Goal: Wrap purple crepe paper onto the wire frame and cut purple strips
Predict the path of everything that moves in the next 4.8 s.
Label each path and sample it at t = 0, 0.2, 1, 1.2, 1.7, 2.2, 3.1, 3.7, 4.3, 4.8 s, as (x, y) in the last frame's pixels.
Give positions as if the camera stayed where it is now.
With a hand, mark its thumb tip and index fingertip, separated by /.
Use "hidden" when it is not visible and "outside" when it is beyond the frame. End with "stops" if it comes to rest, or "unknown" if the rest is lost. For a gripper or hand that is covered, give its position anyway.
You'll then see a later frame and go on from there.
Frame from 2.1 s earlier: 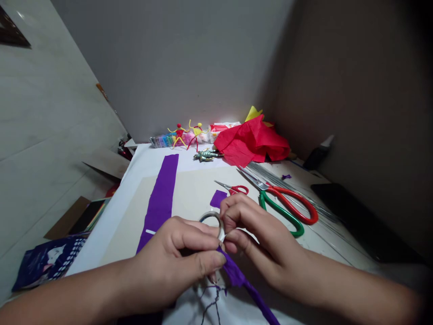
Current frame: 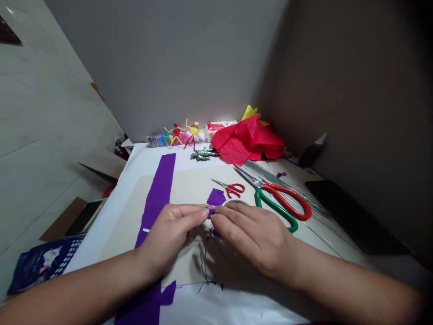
wire figure frame with purple crepe paper: (211, 214) (210, 215) (214, 215) (215, 217) (215, 218) (215, 219) (215, 221) (217, 227) stops
left hand: (212, 213)/(223, 211) (211, 212)/(223, 210) (214, 217)/(226, 216) (213, 219)/(224, 218) (216, 226)/(223, 232) (216, 220)/(216, 235) (217, 232)/(209, 243) (224, 227)/(227, 236) (222, 231)/(220, 239) (223, 229)/(224, 238)
right hand: (224, 231)/(209, 222) (226, 234)/(210, 222) (221, 214)/(224, 195) (220, 216)/(223, 197) (224, 219)/(224, 198) (224, 216)/(220, 203) (217, 236)/(199, 233) (217, 232)/(215, 228) (217, 230)/(214, 230) (216, 233)/(210, 226)

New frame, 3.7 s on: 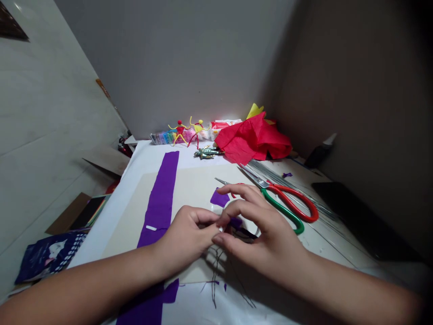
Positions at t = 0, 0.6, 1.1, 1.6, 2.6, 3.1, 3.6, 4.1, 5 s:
wire figure frame with purple crepe paper: (224, 227) (222, 225) (225, 224) (224, 221) (220, 212) (219, 212) (221, 213) (220, 213) (224, 213)
left hand: (231, 227)/(235, 237) (229, 231)/(227, 239) (230, 229)/(231, 238) (223, 222)/(225, 240) (221, 215)/(230, 222) (220, 217)/(225, 232) (225, 217)/(236, 224) (225, 219)/(236, 228) (220, 218)/(227, 233)
right hand: (224, 232)/(223, 228) (224, 230)/(221, 230) (224, 233)/(217, 225) (237, 226)/(228, 231) (228, 213)/(226, 215) (230, 212)/(225, 215) (234, 209)/(228, 214) (233, 210)/(227, 212) (233, 212)/(232, 201)

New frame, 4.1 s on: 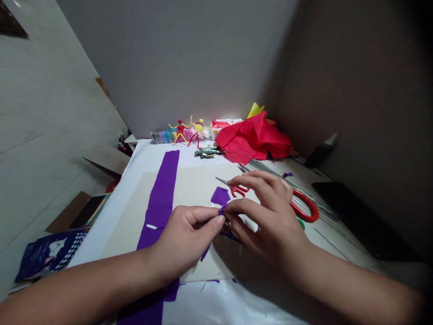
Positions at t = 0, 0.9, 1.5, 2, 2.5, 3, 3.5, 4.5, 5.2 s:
white tape roll: (243, 220) (243, 220) (243, 220) (245, 218) (227, 200) (227, 215) (229, 221) (236, 228) (244, 218)
wire figure frame with purple crepe paper: (222, 212) (226, 213) (228, 217) (221, 214) (222, 225) (234, 241) (241, 244) (241, 241) (222, 202)
left hand: (226, 219)/(238, 227) (222, 217)/(229, 233) (229, 219)/(233, 233) (218, 215)/(221, 218) (219, 228)/(226, 229) (232, 239)/(243, 243) (240, 242)/(248, 250) (239, 238)/(249, 254) (218, 206)/(221, 214)
right hand: (234, 210)/(229, 212) (235, 212)/(234, 201) (235, 209)/(236, 200) (247, 197)/(246, 196) (246, 189)/(243, 190) (243, 210)/(230, 197) (242, 217)/(232, 216) (247, 187)/(249, 196) (257, 181)/(246, 173)

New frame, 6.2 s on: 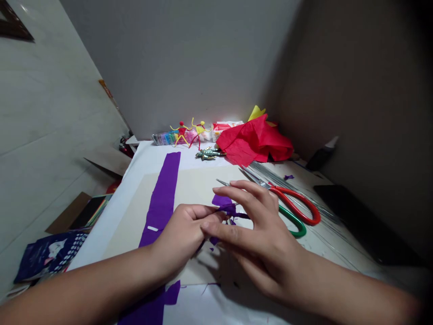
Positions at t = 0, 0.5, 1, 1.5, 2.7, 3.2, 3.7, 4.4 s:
wire figure frame with purple crepe paper: (228, 211) (231, 215) (233, 220) (228, 217) (231, 216) (226, 210) stops
left hand: (224, 214)/(231, 221) (232, 233)/(237, 238) (231, 225)/(239, 234) (234, 231)/(240, 241) (233, 220)/(239, 236) (226, 214)/(235, 213) (226, 214)/(236, 210) (226, 216)/(231, 213)
right hand: (234, 237)/(206, 227) (228, 233)/(214, 237) (226, 235)/(220, 228) (222, 238)/(214, 240) (239, 234)/(226, 239) (240, 212)/(237, 219) stops

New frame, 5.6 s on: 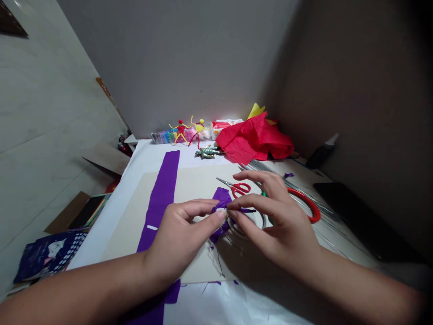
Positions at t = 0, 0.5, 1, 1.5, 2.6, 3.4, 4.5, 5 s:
wire figure frame with purple crepe paper: (222, 208) (224, 206) (230, 210) (236, 214) (233, 221) (229, 224) (228, 228) (228, 230)
left hand: (226, 212)/(229, 211) (226, 210)/(232, 208) (229, 217)/(235, 217) (231, 224)/(242, 224) (225, 226)/(236, 237) (226, 230)/(239, 236) (225, 231)/(235, 247) (226, 233)/(234, 248)
right hand: (240, 209)/(230, 210) (241, 207)/(236, 207) (243, 215)/(243, 197) (245, 215)/(248, 201) (238, 224)/(238, 213) (242, 227)/(236, 230) (239, 229)/(235, 234) (239, 228)/(239, 239)

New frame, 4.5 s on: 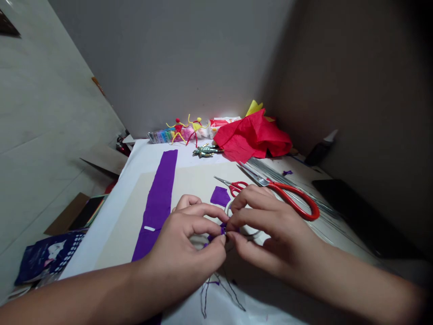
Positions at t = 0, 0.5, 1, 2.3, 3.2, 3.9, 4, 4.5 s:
left hand: (221, 234)/(231, 251) (221, 236)/(230, 251) (222, 233)/(230, 250) (221, 233)/(232, 250) (224, 233)/(235, 250) (222, 228)/(236, 241) (222, 229)/(236, 241) (221, 232)/(236, 249)
right hand: (235, 232)/(231, 237) (234, 231)/(235, 242) (237, 230)/(233, 238) (234, 229)/(232, 237) (236, 230)/(233, 238) (241, 224)/(236, 228) (241, 225)/(237, 228) (236, 228)/(235, 236)

